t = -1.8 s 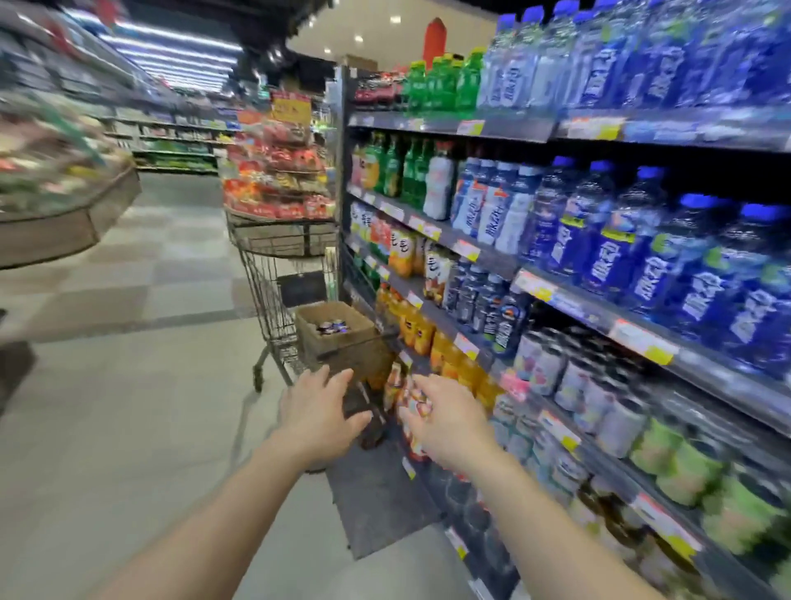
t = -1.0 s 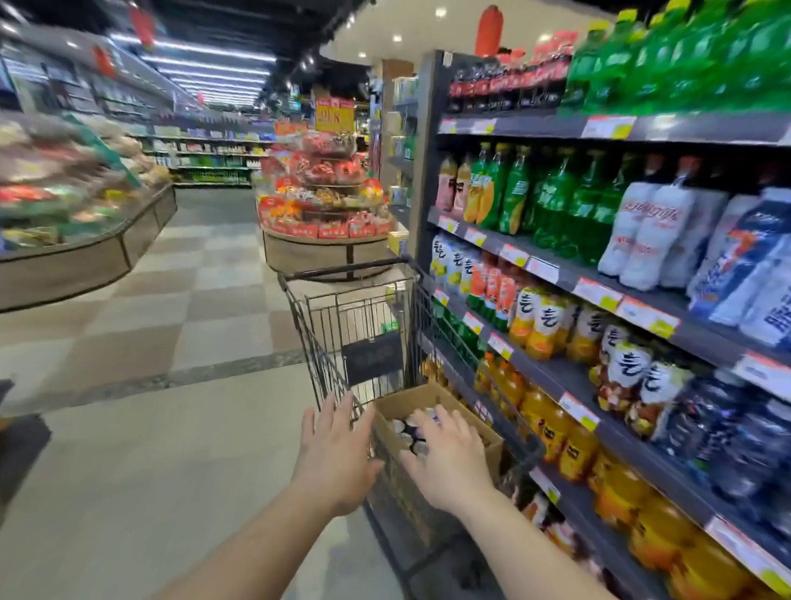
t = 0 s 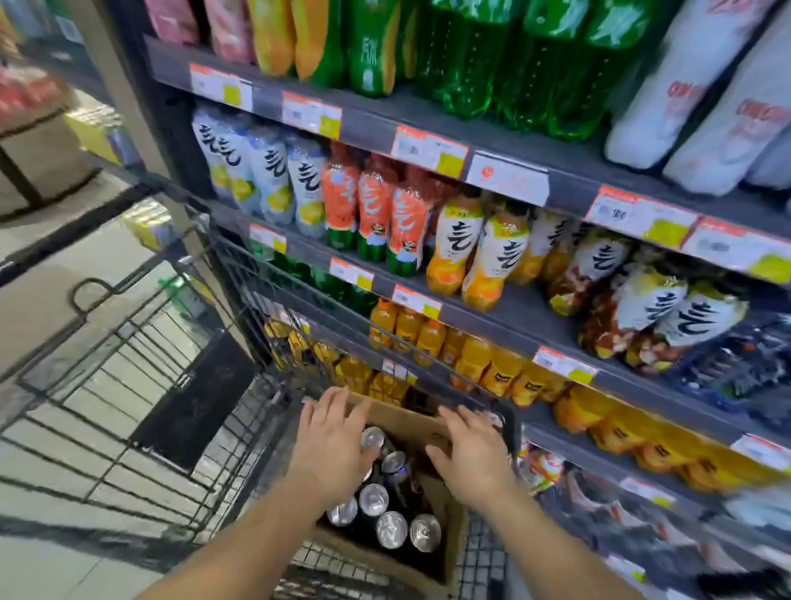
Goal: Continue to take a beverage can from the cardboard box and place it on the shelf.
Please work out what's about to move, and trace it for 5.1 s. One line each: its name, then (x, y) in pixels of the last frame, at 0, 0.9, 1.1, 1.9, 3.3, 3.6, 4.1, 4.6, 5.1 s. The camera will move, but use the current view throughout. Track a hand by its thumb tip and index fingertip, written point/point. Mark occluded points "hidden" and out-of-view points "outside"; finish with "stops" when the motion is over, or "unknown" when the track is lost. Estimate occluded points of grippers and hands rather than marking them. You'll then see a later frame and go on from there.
Pepsi can with blue rim: (395, 468) (392, 471) (399, 462) (333, 428) (446, 386) outside hidden hidden hidden
Pepsi can with blue rim: (374, 442) (374, 442) (374, 442) (371, 439) (511, 440) outside hidden hidden hidden
left hand: (377, 438)/(368, 390) (357, 484)/(357, 443) (373, 453)/(374, 411) (343, 456)/(333, 409) (449, 419)/(444, 349) (767, 549)/(766, 457) unknown
right hand: (426, 443)/(440, 402) (390, 489)/(400, 455) (391, 480)/(404, 445) (387, 475)/(376, 434) (508, 444)/(535, 412) outside unknown

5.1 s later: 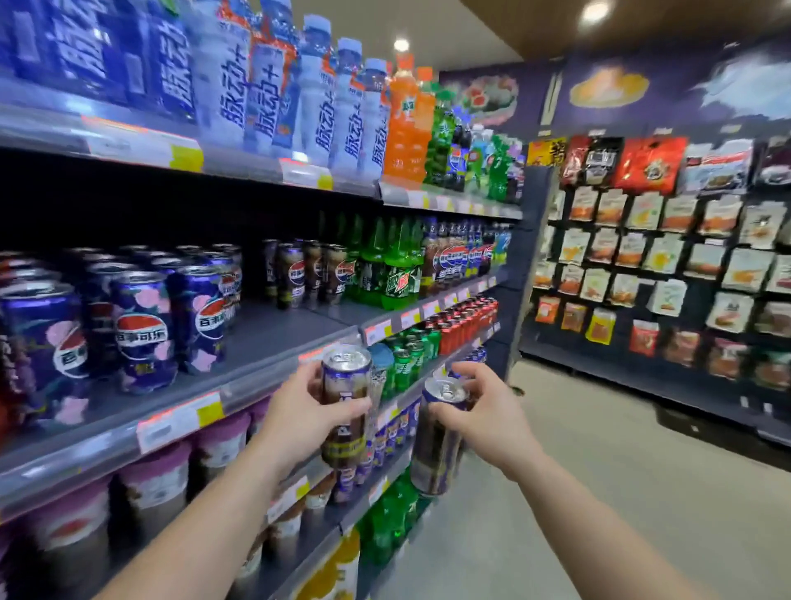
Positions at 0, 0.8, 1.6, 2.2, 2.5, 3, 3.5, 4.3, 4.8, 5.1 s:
Pepsi can with blue rim: (345, 406) (321, 284) (331, 288) (338, 291) (337, 282) (315, 280) (311, 280) (315, 282) (315, 282) hidden
Pepsi can with blue rim: (439, 435) (344, 282) (339, 282) (349, 279) (354, 277) (354, 277) (354, 277) (354, 277) (354, 277) hidden
left hand: (370, 405)/(349, 370) (339, 281)/(314, 261) (337, 284)/(321, 268) (343, 287)/(329, 270) (346, 277)/(328, 262) (322, 285)/(278, 271) (314, 298)/(276, 286) (318, 307)/(277, 295) (247, 409)/(198, 380) unknown
right hand: (426, 409)/(446, 372) (340, 255)/(350, 240) (343, 310)/(344, 293) (345, 304)/(356, 292) (348, 296)/(340, 277) (309, 307)/(313, 294) (305, 306)/(316, 294) (327, 310)/(324, 298) (259, 382)/(239, 348) outside

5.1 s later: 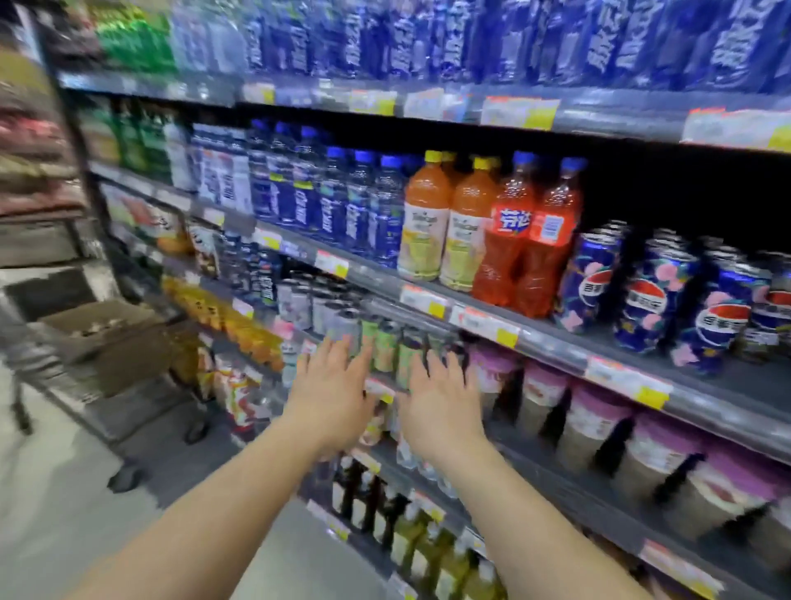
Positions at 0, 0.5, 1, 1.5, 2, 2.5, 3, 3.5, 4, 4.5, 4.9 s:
Pepsi can with black rim: hidden hidden hidden hidden (103, 330) (103, 330) (107, 338) (89, 291) (83, 294) stops
Pepsi can with black rim: hidden hidden hidden hidden (110, 352) (110, 352) (110, 352) (110, 352) (110, 352) (124, 357) (124, 361)
left hand: (382, 386)/(370, 338) (91, 344)/(73, 313) outside outside (57, 261)/(65, 246) (79, 287)/(93, 275) (89, 309)/(104, 297) (81, 306)/(106, 288) (78, 300)/(93, 291) stops
right hand: (400, 387)/(417, 342) (106, 332)/(122, 302) outside (2, 262)/(22, 249) (72, 266)/(93, 256) (95, 301)/(116, 296) (100, 343)/(120, 336) (77, 295)/(101, 288) (102, 331)/(123, 327) (123, 349)/(142, 354) (114, 354)/(126, 358)

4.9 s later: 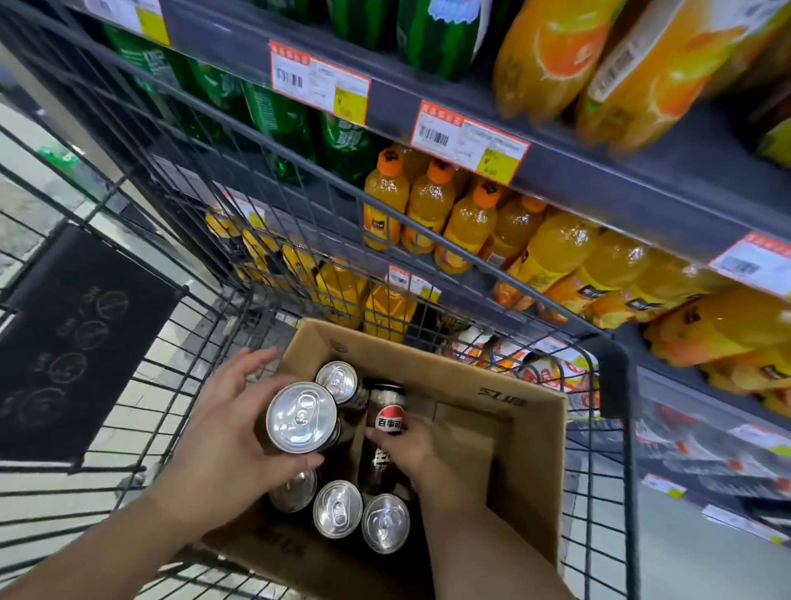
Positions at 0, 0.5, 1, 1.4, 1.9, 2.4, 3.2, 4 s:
Pepsi can with black rim: (303, 421) (288, 425) (536, 430) hidden hidden hidden hidden hidden
Pepsi can with black rim: (384, 433) (409, 432) (745, 513) hidden hidden hidden hidden hidden
left hand: (321, 467)/(314, 378) (312, 492)/(293, 379) (581, 585)/(477, 255) unknown
right hand: (363, 433)/(380, 424) (380, 471)/(416, 420) (625, 586)/(701, 425) unknown

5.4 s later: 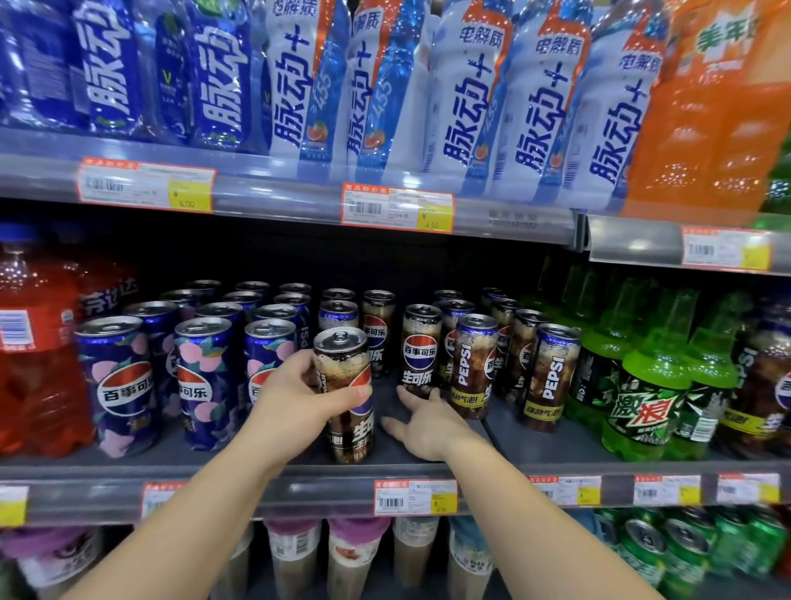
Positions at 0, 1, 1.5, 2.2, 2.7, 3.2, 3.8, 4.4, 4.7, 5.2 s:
Pepsi can with black rim: (345, 393) (382, 355) (379, 348) (380, 348) (380, 348) hidden hidden hidden hidden hidden
left hand: (366, 395)/(348, 367) (355, 430)/(331, 385) (353, 434)/(330, 397) (295, 456)/(269, 412) outside unknown
right hand: (381, 418)/(401, 383) (367, 392)/(397, 402) (369, 386)/(397, 391) (340, 398)/(368, 413) outside unknown

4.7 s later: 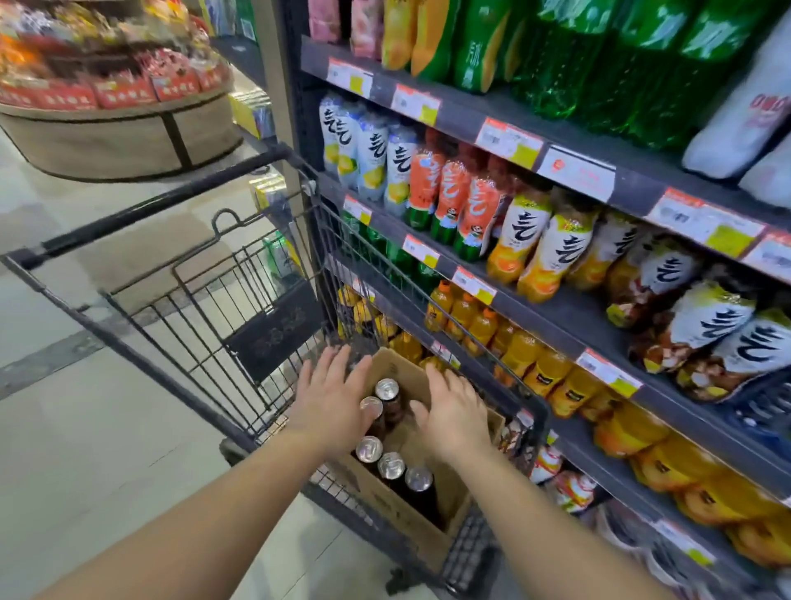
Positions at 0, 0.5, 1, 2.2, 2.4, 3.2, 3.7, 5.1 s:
Pepsi can with blue rim: (420, 485) (420, 485) (418, 479) (382, 386) (389, 368) outside hidden hidden
Pepsi can with black rim: (392, 469) (392, 469) (392, 469) (394, 467) (408, 436) outside hidden hidden
left hand: (381, 397)/(369, 345) (382, 402)/(387, 365) (386, 421)/(392, 383) (382, 407)/(383, 369) (387, 393)/(390, 351) outside unknown
right hand: (413, 394)/(431, 356) (412, 463)/(423, 413) (408, 492)/(425, 460) (392, 486)/(400, 450) (403, 456)/(413, 417) outside unknown

